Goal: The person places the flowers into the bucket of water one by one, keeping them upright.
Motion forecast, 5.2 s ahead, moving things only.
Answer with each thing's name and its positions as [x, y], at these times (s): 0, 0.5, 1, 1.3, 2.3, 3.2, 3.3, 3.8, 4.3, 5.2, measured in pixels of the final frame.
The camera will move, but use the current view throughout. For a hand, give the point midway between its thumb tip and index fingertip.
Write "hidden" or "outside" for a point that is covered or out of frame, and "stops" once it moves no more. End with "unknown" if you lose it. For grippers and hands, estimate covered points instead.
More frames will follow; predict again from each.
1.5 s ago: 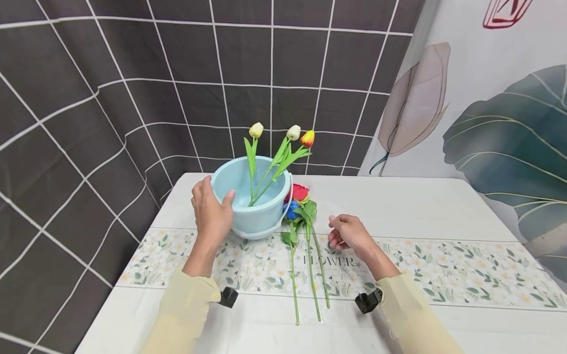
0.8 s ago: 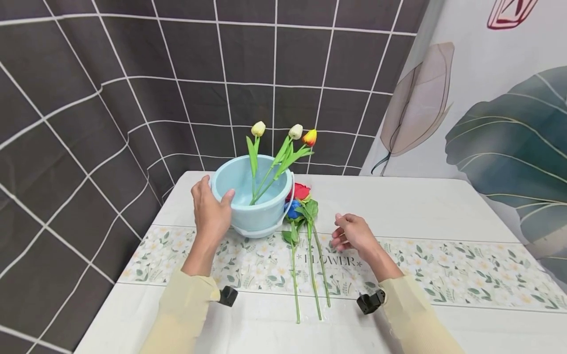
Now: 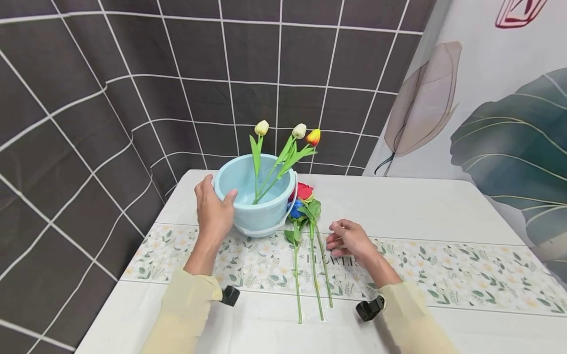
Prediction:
red rose: [317, 229] [317, 229] [316, 230] [320, 229] [346, 204] [343, 166] [340, 161] [335, 140] [318, 137] [289, 154]
right hand: [335, 228] [328, 235] [321, 243] [325, 241] [347, 217] [339, 179] [336, 173] [325, 156] [307, 158] [284, 173]

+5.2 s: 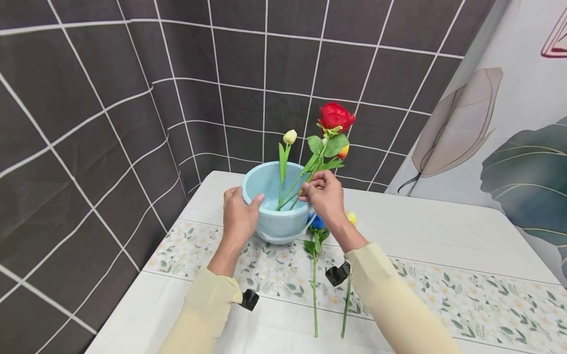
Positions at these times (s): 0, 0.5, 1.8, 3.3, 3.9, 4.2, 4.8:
red rose: [317, 163] [311, 174] [310, 179] stops
right hand: [311, 182] [301, 191] [378, 224] [358, 276] [356, 282] [357, 284] [350, 287]

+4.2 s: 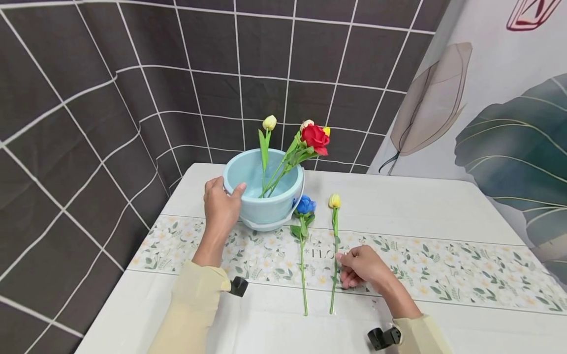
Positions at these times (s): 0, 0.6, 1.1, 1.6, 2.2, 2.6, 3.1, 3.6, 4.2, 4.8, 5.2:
yellow tulip: [337, 250] [337, 250] [335, 248] [334, 250] [335, 246] [344, 226] [354, 188] [359, 164] [354, 148] [339, 141] [332, 137]
right hand: [343, 264] [336, 268] [337, 272] [339, 269] [340, 254] [347, 236] [351, 205] [351, 186] [342, 171] [327, 159] [318, 154]

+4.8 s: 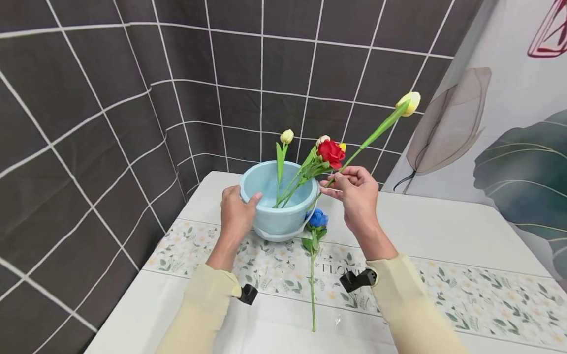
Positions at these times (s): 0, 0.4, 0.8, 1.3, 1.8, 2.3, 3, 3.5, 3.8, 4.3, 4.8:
yellow tulip: [354, 155] [348, 151] [330, 155] [314, 155] [298, 172] stops
right hand: [342, 172] [333, 167] [315, 174] [301, 177] [286, 186] [298, 180] [339, 205] [332, 239] [324, 255] [316, 268] [314, 275]

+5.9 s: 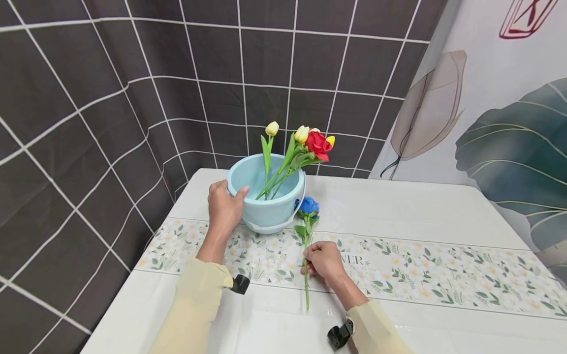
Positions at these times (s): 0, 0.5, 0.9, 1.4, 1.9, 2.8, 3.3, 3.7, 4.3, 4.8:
blue rose: [307, 246] [318, 236] [336, 221] [349, 187] [340, 154] [327, 133] [309, 143] [296, 151] [287, 165] [289, 180]
right hand: [308, 255] [320, 245] [335, 231] [346, 199] [336, 165] [318, 145] [301, 158] [294, 165] [283, 180] [283, 171]

